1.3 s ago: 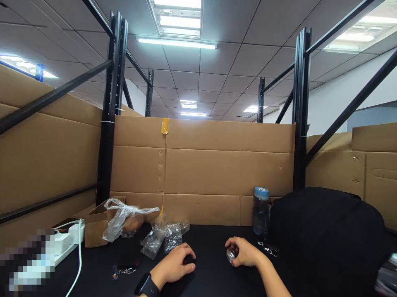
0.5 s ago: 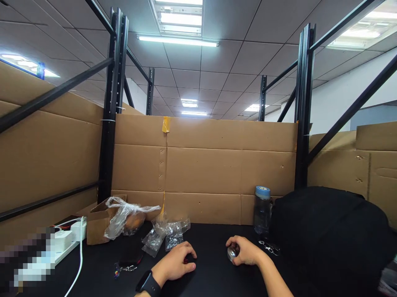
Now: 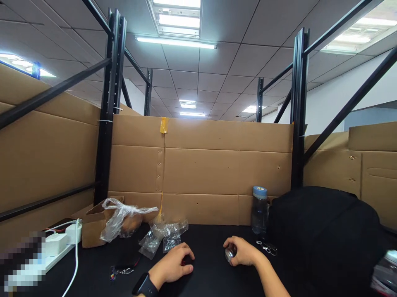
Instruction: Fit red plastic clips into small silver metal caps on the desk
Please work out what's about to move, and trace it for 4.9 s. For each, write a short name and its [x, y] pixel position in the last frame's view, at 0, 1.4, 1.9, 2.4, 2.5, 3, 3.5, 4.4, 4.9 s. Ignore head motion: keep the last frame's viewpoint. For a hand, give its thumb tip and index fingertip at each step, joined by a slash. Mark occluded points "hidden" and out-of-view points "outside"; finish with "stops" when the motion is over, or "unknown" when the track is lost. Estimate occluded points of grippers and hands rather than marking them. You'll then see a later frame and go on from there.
right hand: [235, 268]/[225, 250] [234, 267]/[224, 251] [234, 267]/[224, 250] [234, 268]/[224, 249] [234, 267]/[224, 250] [235, 267]/[225, 251] [235, 266]/[224, 249] [235, 260]/[227, 245] [234, 265]/[228, 248]

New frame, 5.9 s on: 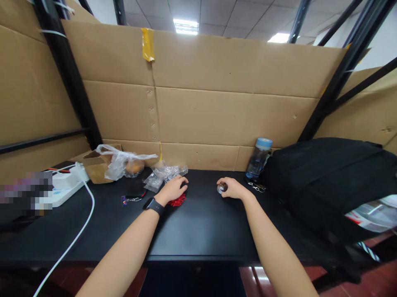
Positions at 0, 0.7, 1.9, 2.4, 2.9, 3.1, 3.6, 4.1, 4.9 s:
silver metal cap: [221, 187] [221, 188] [221, 188] [220, 187] [210, 178] [201, 177] [198, 179] stops
red plastic clip: hidden hidden hidden [177, 189] [193, 179] [196, 179] stops
left hand: [186, 186]/[188, 184] [195, 206]/[198, 190] [180, 190]/[181, 191] [176, 188]/[176, 189] [192, 180]/[192, 181] [195, 180]/[196, 179] stops
right hand: [224, 195]/[218, 185] [222, 202]/[222, 183] [221, 190]/[220, 185] [221, 193]/[219, 185] [210, 184]/[209, 174] [201, 184]/[202, 174] [198, 187]/[201, 181] [197, 188]/[200, 181] [200, 182]/[201, 186]

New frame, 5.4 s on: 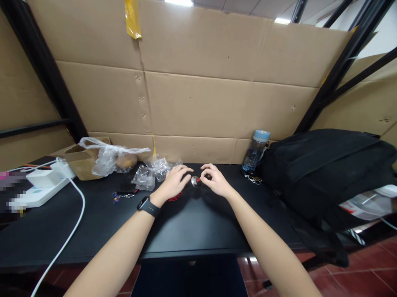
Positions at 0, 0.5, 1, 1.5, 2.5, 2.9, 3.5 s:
silver metal cap: [195, 181] [205, 196] stops
silver metal cap: hidden hidden [217, 180] [216, 177] [194, 171] [195, 172] [192, 182]
red plastic clip: [198, 181] [206, 195] stops
red plastic clip: hidden hidden [175, 186] [185, 174] [191, 171] [193, 171] [195, 181]
left hand: [190, 176]/[194, 173] [177, 183]/[177, 184] [177, 185]/[175, 185] [183, 174]/[186, 174] [191, 173]/[192, 173] [191, 172]/[192, 173] [196, 183]/[197, 180]
right hand: [201, 178]/[201, 181] [211, 181]/[210, 182] [219, 185]/[215, 178] [217, 181]/[214, 177] [194, 180]/[199, 174] [196, 177]/[197, 175] [198, 179]/[198, 181]

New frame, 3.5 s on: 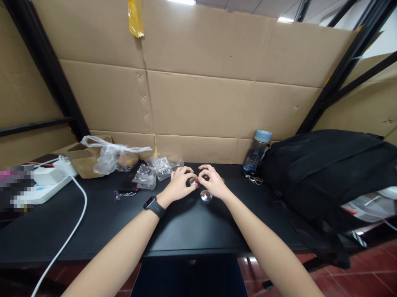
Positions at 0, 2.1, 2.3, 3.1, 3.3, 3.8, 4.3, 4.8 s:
silver metal cap: [206, 196] [206, 196] [206, 196] [206, 196] [206, 196] [206, 196] [204, 194] [201, 187]
red plastic clip: [207, 195] [207, 195] [207, 195] [207, 195] [207, 195] [207, 195] [205, 190] [203, 185]
small clear plastic bag: hidden [174, 155] [184, 150] [202, 171] [204, 169] [200, 171] stops
left hand: [197, 183]/[198, 179] [175, 165]/[176, 152] [185, 169]/[189, 155] [197, 188]/[199, 187] [196, 187]/[196, 188] [194, 185]/[193, 189] [190, 181]/[190, 186] [190, 178]/[191, 180]

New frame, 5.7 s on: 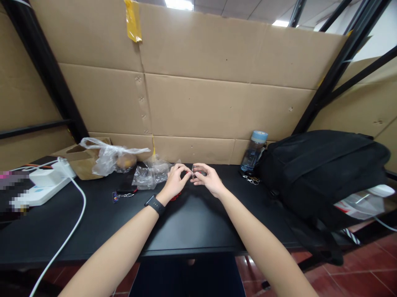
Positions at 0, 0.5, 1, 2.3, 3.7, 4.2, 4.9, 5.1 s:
silver metal cap: [194, 173] [212, 165] [209, 177] hidden hidden hidden hidden hidden
silver metal cap: [191, 174] [212, 162] [210, 175] hidden hidden hidden hidden hidden
red plastic clip: [203, 167] [210, 164] [209, 176] hidden hidden hidden hidden hidden
small clear plastic bag: [198, 171] [198, 171] [195, 174] [195, 177] [194, 176] [194, 181] stops
left hand: [190, 173]/[190, 174] [194, 179]/[196, 173] [194, 191]/[197, 186] [194, 196]/[202, 192] [187, 178]/[188, 178] [185, 183]/[190, 183] [187, 178]/[187, 181] [187, 178]/[186, 181]
right hand: [195, 173]/[194, 167] [207, 167]/[208, 159] [206, 184]/[205, 177] [200, 186]/[201, 183] [201, 178]/[200, 176] [201, 179]/[197, 178] [200, 179]/[197, 176] [199, 179]/[198, 173]

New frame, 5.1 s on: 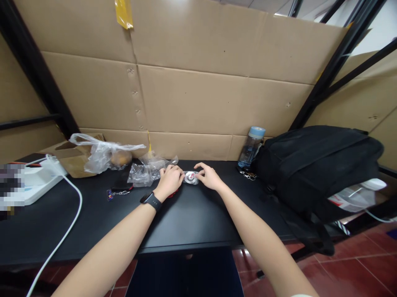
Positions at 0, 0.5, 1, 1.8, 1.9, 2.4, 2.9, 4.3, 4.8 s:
silver metal cap: hidden hidden hidden hidden [214, 180] [214, 177] [213, 177] [191, 171] [191, 172]
red plastic clip: hidden hidden hidden hidden hidden [171, 185] [173, 185] [187, 172] [188, 173]
small clear plastic bag: [191, 177] [192, 178] [190, 174] [189, 162] hidden hidden hidden hidden hidden
left hand: [184, 174]/[183, 177] [182, 175]/[181, 174] [171, 171]/[167, 169] [169, 171]/[171, 171] [171, 176]/[173, 175] [171, 184]/[170, 185] [173, 186]/[174, 183] [188, 174]/[189, 174] [188, 173]/[189, 175]
right hand: [197, 175]/[195, 169] [199, 175]/[198, 171] [194, 177]/[191, 174] [189, 167]/[185, 164] [197, 171]/[194, 166] [213, 182]/[210, 174] [214, 182]/[211, 174] [189, 180]/[191, 167] [190, 180]/[194, 169]

